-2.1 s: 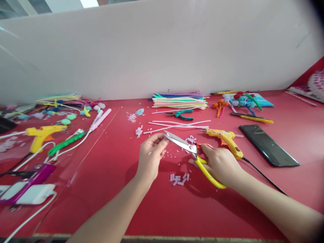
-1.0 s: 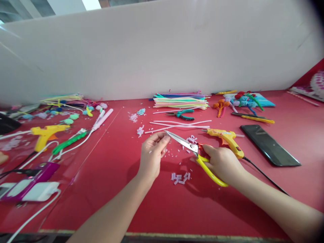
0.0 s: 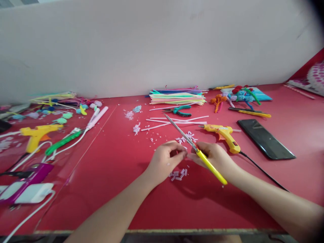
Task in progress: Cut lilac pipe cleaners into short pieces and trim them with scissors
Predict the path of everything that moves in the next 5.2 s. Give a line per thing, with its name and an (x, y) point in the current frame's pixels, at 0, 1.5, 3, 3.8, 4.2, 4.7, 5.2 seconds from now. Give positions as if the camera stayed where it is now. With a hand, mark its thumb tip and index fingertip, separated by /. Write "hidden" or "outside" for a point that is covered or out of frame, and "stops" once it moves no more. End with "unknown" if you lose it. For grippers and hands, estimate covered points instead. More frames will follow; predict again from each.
yellow and red handled scissors: (196, 149) (192, 147) hidden (202, 134) (201, 136) (199, 140) (186, 142)
short lilac pipe cleaner piece: (187, 154) (160, 131) hidden hidden hidden hidden hidden
short lilac pipe cleaner piece: hidden hidden hidden hidden hidden (185, 168) (178, 149)
left hand: (186, 153)/(187, 155) (163, 135)/(163, 134) (171, 141)/(171, 149) (187, 171)/(188, 170) (184, 171)/(188, 174) (181, 171)/(186, 173) (181, 152)/(175, 148)
right hand: (192, 157)/(198, 159) (193, 156)/(204, 156) unknown

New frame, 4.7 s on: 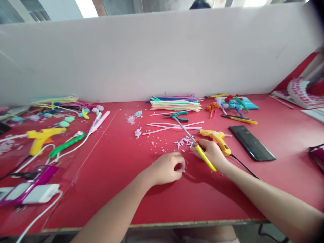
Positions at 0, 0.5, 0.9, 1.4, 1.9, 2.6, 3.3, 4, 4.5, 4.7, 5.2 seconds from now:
yellow and red handled scissors: (195, 144) (184, 145) (186, 149) (184, 143) (190, 148) (190, 152) (190, 152) (190, 152) (187, 149) (190, 148) (196, 151)
short lilac pipe cleaner piece: (183, 169) (177, 152) (181, 157) (182, 155) (180, 151) (163, 137) (163, 136) (163, 137) (166, 140) (168, 139) (188, 158)
left hand: (180, 171)/(184, 173) (180, 154)/(174, 151) (183, 159)/(181, 154) (180, 157)/(181, 158) (179, 153)/(179, 154) (164, 140)/(164, 140) (165, 141)/(165, 142) (164, 140)/(165, 141) (168, 142)/(169, 144) (170, 142)/(171, 145) (188, 159)/(190, 165)
right hand: (193, 149)/(199, 153) (185, 154)/(188, 157) (186, 158)/(188, 161) (186, 155)/(188, 157) (188, 155)/(194, 158) (191, 159)/(198, 157) (191, 158)/(198, 156) (192, 158)/(199, 158) (188, 157)/(195, 154) (189, 155)/(196, 154) (192, 157)/(193, 160)

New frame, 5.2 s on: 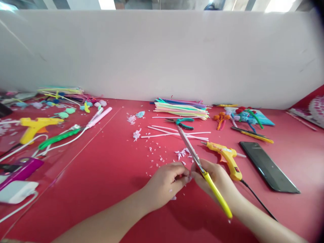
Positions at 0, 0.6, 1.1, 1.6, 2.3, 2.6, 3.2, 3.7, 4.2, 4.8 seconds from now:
yellow and red handled scissors: (201, 168) (199, 172) (195, 170) (192, 165) (192, 166) (192, 167) (201, 161) (201, 164) (194, 166) (191, 165)
short lilac pipe cleaner piece: (190, 175) (188, 176) (187, 170) (163, 145) (163, 145) (162, 145) (182, 162) (190, 176) (164, 145) (162, 145)
left hand: (190, 178)/(192, 186) (186, 181)/(189, 182) (184, 172)/(185, 173) (164, 150)/(164, 151) (164, 151)/(164, 152) (164, 150)/(163, 152) (182, 164)/(184, 168) (190, 178)/(191, 181) (165, 150)/(165, 151) (163, 151)/(162, 153)
right hand: (194, 175)/(195, 178) (192, 178)/(196, 181) (194, 180)/(200, 181) (193, 175)/(201, 176) (192, 175)/(201, 175) (192, 176)/(201, 177) (192, 171)/(196, 175) (193, 174)/(196, 178) (192, 176)/(202, 176) (192, 175)/(200, 174)

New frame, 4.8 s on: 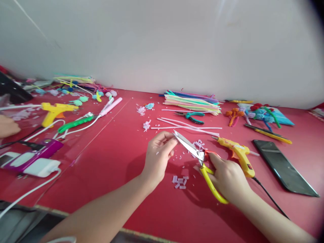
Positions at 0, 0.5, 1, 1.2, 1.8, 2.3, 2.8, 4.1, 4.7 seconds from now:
yellow and red handled scissors: (201, 157) (201, 158) (202, 158) (204, 158) (219, 155) (218, 157) (210, 160) (203, 157) (203, 157)
short lilac pipe cleaner piece: (176, 134) (175, 133) (176, 134) (179, 136) (202, 165) (202, 165) (200, 167) (177, 136) (177, 135)
left hand: (177, 140)/(175, 142) (177, 139)/(175, 142) (177, 139)/(176, 143) (180, 141)/(179, 143) (202, 165)/(203, 171) (192, 155)/(190, 160) (191, 156)/(188, 163) (179, 140)/(179, 142) (179, 140)/(180, 140)

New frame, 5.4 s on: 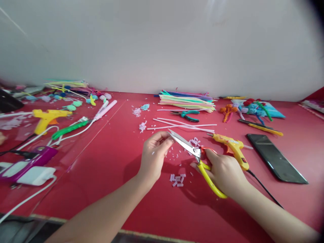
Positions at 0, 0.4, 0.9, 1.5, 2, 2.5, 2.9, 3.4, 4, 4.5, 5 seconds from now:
yellow and red handled scissors: (197, 155) (198, 155) (206, 153) (205, 152) (215, 133) (215, 136) (212, 139) (203, 155) (204, 159) (198, 154) (199, 154)
short lilac pipe cleaner piece: (171, 134) (172, 134) (195, 161) (195, 164) hidden hidden hidden hidden hidden hidden hidden
short lilac pipe cleaner piece: hidden hidden hidden hidden hidden hidden (185, 173) (195, 166) (196, 165) (172, 134) (171, 133)
left hand: (173, 139)/(173, 140) (173, 139)/(174, 139) (191, 164)/(194, 167) (192, 158)/(191, 166) (170, 140)/(167, 144) (179, 163)/(182, 165) (183, 172)/(182, 176) (191, 167)/(192, 170) (194, 167)/(195, 169) (173, 139)/(172, 138) (172, 139)/(172, 139)
right hand: (197, 163)/(208, 164) (198, 163)/(208, 165) (200, 163)/(202, 165) (202, 166)/(202, 167) (210, 144)/(211, 148) (208, 147)/(215, 154) (206, 150)/(211, 156) (202, 170)/(202, 172) (200, 168)/(204, 171) (197, 166)/(208, 165) (198, 164)/(208, 163)

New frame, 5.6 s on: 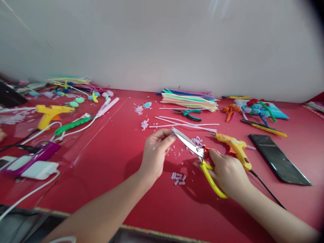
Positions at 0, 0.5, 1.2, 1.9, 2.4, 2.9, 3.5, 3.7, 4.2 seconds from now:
yellow and red handled scissors: (200, 153) (201, 154) (215, 147) (205, 155) (200, 151) (200, 152) (200, 152) (200, 153) (206, 150)
short lilac pipe cleaner piece: (174, 131) (175, 131) (197, 156) (196, 162) (175, 132) (174, 131) (174, 131) (174, 131) (191, 149)
left hand: (175, 136)/(175, 137) (175, 136)/(175, 137) (198, 156)/(199, 161) (194, 163)/(196, 165) (176, 135)/(175, 133) (174, 136)/(176, 136) (175, 136)/(176, 135) (175, 136)/(175, 135) (192, 150)/(193, 153)
right hand: (201, 163)/(211, 163) (201, 162)/(210, 163) (202, 155)/(205, 161) (201, 162)/(204, 165) (199, 160)/(209, 161) (199, 161)/(209, 160) (200, 162)/(210, 162) (199, 161)/(210, 162) (200, 157)/(205, 160)

